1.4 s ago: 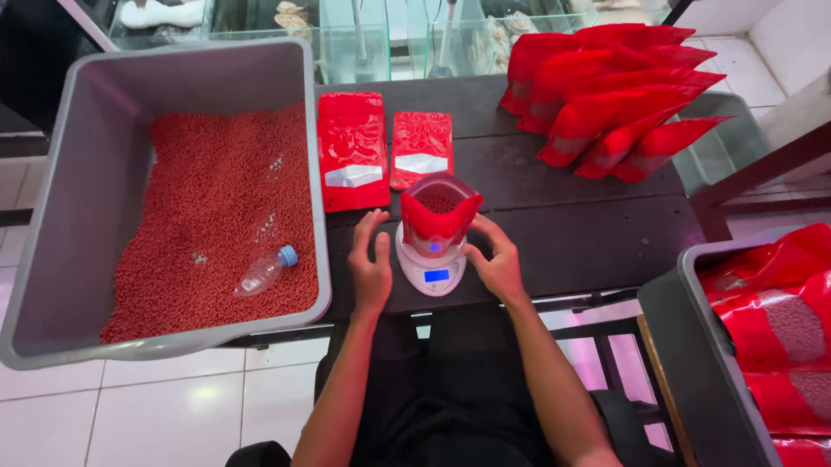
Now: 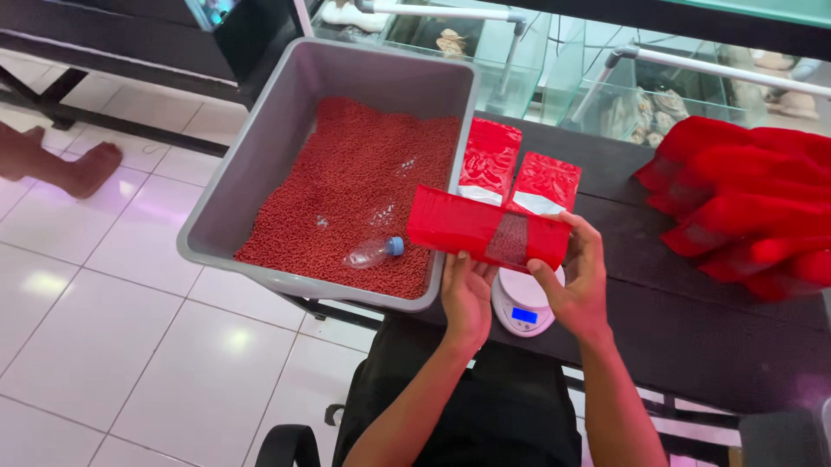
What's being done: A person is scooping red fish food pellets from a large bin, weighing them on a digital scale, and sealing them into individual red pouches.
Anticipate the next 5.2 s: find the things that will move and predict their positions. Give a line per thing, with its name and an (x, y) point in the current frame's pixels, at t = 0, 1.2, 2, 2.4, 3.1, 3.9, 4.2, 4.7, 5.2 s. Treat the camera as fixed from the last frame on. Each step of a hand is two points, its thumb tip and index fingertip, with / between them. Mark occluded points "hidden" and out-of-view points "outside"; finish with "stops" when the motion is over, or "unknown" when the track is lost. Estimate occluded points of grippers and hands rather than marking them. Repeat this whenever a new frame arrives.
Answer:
red pouch with clear window: (490, 231) (483, 229) (508, 237) (555, 257) (546, 256) (546, 256) (551, 253) (636, 286) (650, 327)
left hand: (463, 251)/(457, 227) (461, 248)/(460, 226) (485, 243)/(485, 222) (526, 252)/(536, 236) (473, 251)/(482, 240) (494, 259)/(497, 240) (524, 252)/(526, 229) (619, 267)/(632, 265) (648, 297)/(665, 302)
right hand: (523, 263)/(564, 211) (520, 259)/(555, 201) (519, 285)/(555, 241) (544, 287)/(556, 272) (587, 288)/(595, 270) (578, 288)/(584, 272) (577, 273)/(587, 252) (646, 302)/(650, 293) (678, 336)/(683, 323)

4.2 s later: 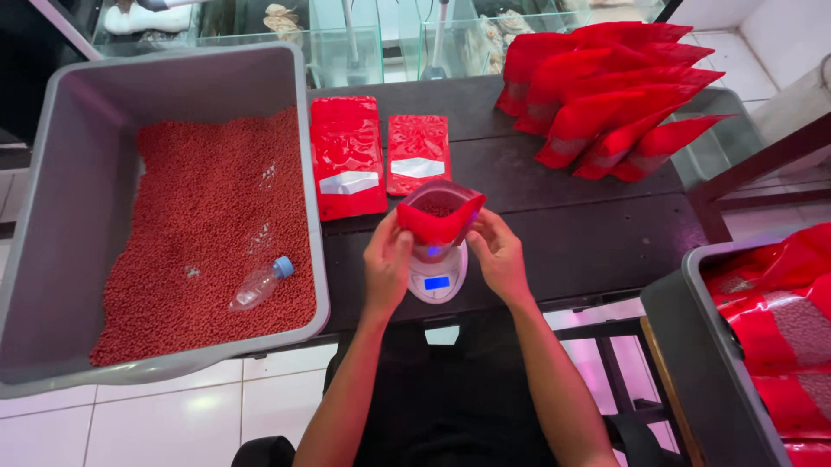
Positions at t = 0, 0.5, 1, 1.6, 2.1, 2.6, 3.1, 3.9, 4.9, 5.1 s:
red pouch with clear window: (439, 219) (522, 221) (546, 254) (553, 260) (554, 262) (558, 259) (554, 263) (557, 264) (548, 227) (540, 182)
left hand: (408, 231)/(403, 207) (497, 213)/(508, 207) (531, 231)/(545, 230) (564, 243)/(560, 237) (569, 245)/(569, 239) (560, 243)/(561, 237) (553, 248)/(562, 236) (569, 254)/(571, 248) (544, 245)/(526, 214) (533, 209)/(513, 187)
right hand: (466, 231)/(469, 207) (534, 234)/(535, 223) (568, 254)/(568, 241) (567, 249)/(569, 246) (567, 247)/(571, 245) (580, 249)/(581, 246) (582, 259)/(584, 250) (567, 254)/(572, 250) (539, 252)/(559, 230) (538, 216)/(554, 199)

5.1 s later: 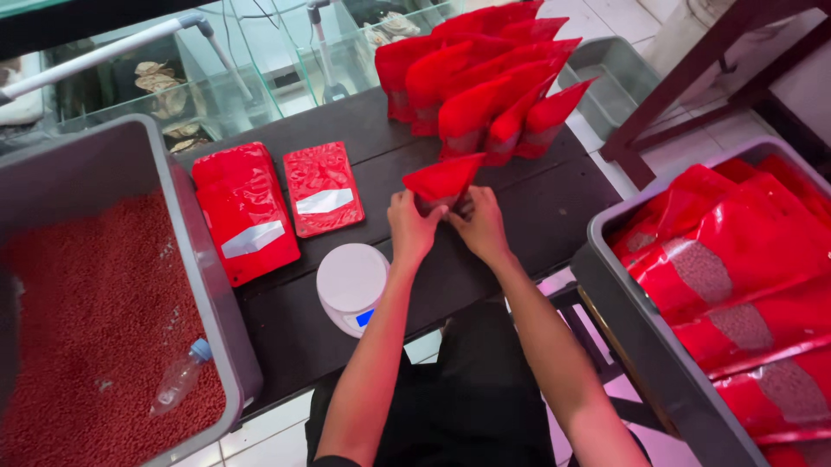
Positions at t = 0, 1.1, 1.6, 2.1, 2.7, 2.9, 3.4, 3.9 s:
red pouch with clear window: (443, 183) (400, 131) (400, 126) (401, 128) (405, 128) (405, 128) (406, 130) (378, 132)
left hand: (445, 210)/(420, 194) (411, 155)/(388, 145) (413, 150)/(387, 137) (413, 150)/(384, 133) (432, 204)/(396, 173) (420, 186)/(375, 159) (414, 160)/(372, 121) (376, 161)/(359, 140)
right hand: (450, 216)/(461, 196) (425, 175)/(431, 154) (429, 172)/(440, 147) (438, 169)/(450, 153) (428, 194)/(433, 178) (430, 204)/(437, 186) (419, 187)/(431, 151) (387, 187)/(392, 146)

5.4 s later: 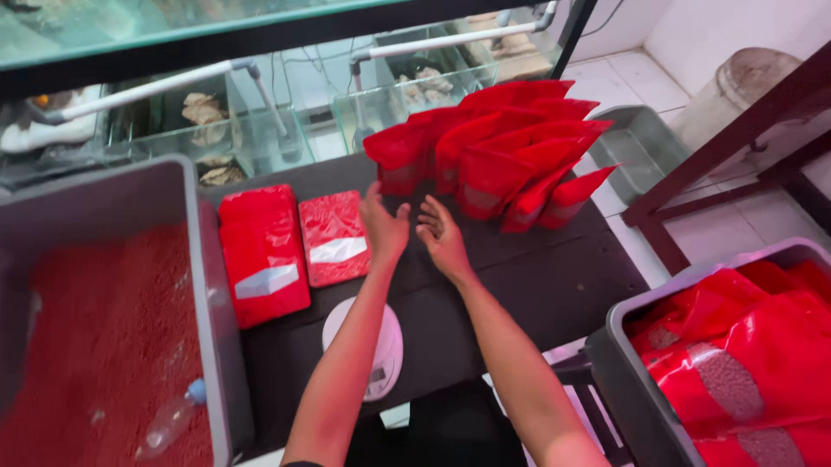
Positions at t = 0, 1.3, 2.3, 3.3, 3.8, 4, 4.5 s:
red pouch with clear window: (335, 237) (342, 242) (328, 343) (311, 337) (304, 346) (295, 348) (317, 364)
left hand: (407, 205)/(376, 182) (299, 351)/(296, 331) (290, 347)/(294, 345) (361, 387)/(331, 337) (345, 380)/(333, 343) (360, 390)/(338, 352) (365, 383)/(354, 351)
right hand: (417, 228)/(428, 194) (362, 280)/(360, 275) (391, 329)/(412, 268) (353, 414)/(342, 350) (356, 384)/(352, 357) (364, 377)/(364, 374) (385, 373)/(382, 371)

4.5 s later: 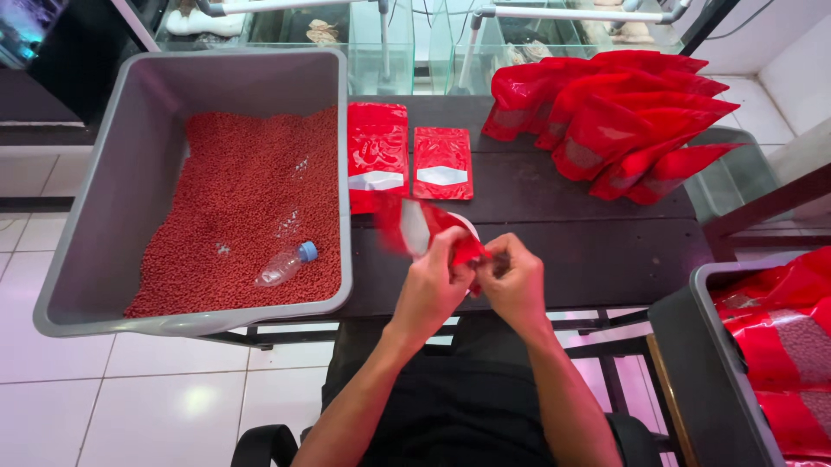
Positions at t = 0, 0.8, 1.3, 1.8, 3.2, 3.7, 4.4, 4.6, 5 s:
red pouch with clear window: (428, 233) (460, 203) (478, 218) (479, 224) (488, 211) (433, 191) (279, 198) (236, 203) (133, 208)
left hand: (465, 262)/(465, 229) (507, 260)/(513, 224) (429, 206)/(406, 179) (425, 203)/(421, 200) (410, 217)/(408, 216) (445, 229)/(428, 166) (324, 218)/(255, 159) (295, 221)/(211, 166) (189, 207)/(71, 182)
right hand: (479, 263)/(477, 259) (502, 280)/(501, 219) (521, 281)/(515, 233) (498, 264)/(489, 255) (544, 234)/(531, 232) (445, 230)/(452, 216) (309, 223)/(301, 215) (263, 231)/(256, 215) (270, 210)/(250, 187)

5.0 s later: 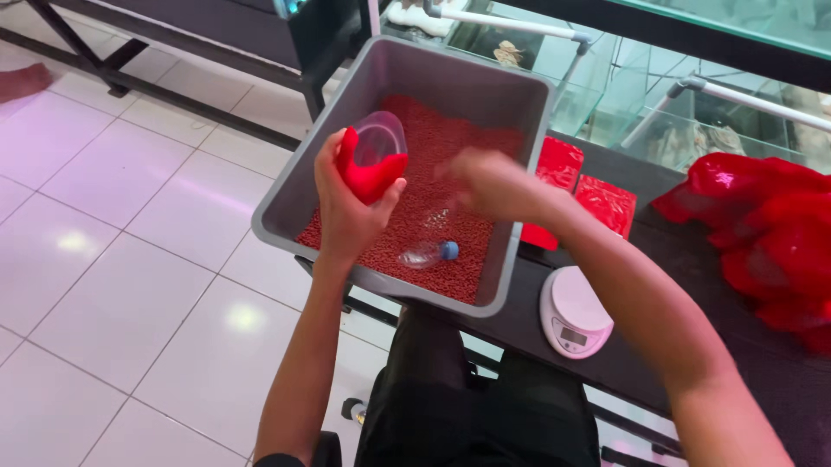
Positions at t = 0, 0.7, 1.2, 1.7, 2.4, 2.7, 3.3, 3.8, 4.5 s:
red pouch with clear window: (370, 166) (340, 165) (343, 168) (377, 182) (396, 196) (390, 191) (391, 190) (399, 190) (390, 181)
clear bottle scoop with blue cap: (428, 254) (427, 201) (405, 239) (453, 209) (452, 157) (458, 228) (468, 201) (432, 166) (430, 259)
left hand: (406, 180)/(343, 131) (378, 174)/(313, 143) (377, 179)/(317, 141) (398, 207)/(365, 146) (414, 226)/(398, 160) (410, 221)/(390, 155) (410, 222)/(391, 157) (416, 220)/(394, 155) (407, 210)/(378, 147)
right hand: (454, 205)/(446, 179) (444, 207)/(437, 183) (429, 237)/(416, 217) (474, 218)/(472, 195) (477, 173)/(469, 149) (479, 226)/(476, 224) (479, 207)/(479, 200) (450, 185)/(439, 157) (436, 271)/(442, 262)

